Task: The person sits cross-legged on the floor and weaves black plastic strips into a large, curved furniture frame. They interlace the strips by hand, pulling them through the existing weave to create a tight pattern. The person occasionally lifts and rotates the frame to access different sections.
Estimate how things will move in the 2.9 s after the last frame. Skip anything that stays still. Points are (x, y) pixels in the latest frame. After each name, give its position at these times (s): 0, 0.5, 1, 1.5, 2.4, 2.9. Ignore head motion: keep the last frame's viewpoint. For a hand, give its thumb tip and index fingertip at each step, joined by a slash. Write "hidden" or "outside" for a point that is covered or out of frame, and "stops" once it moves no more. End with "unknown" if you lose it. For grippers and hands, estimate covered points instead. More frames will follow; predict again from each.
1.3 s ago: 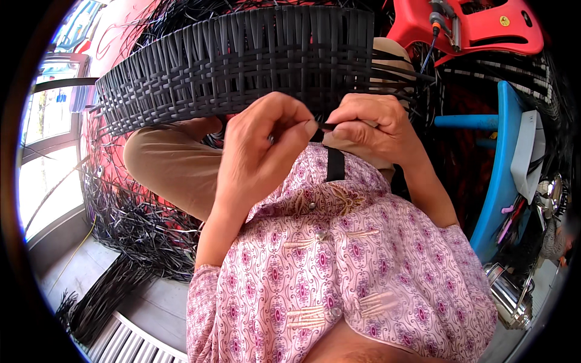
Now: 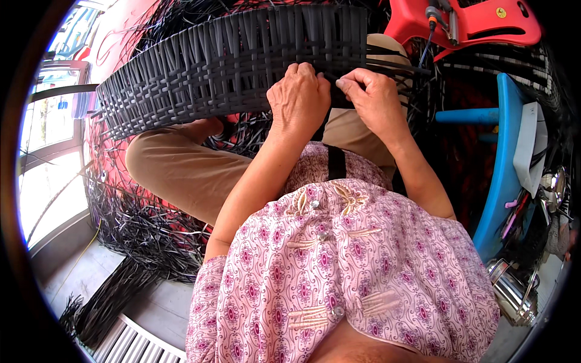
black plastic strip: (333, 82) (330, 81) (331, 79) (328, 79) (320, 75) (320, 79)
left hand: (320, 76)/(310, 78) (319, 81)/(312, 82) (321, 77)/(307, 79) (314, 75)/(305, 74) (308, 82)/(303, 73) (317, 86)/(311, 74)
right hand: (340, 80)/(343, 84) (341, 82)/(344, 85) (340, 80)/(343, 84) (338, 79)/(341, 84) (329, 74)/(335, 76) (329, 75)/(337, 77)

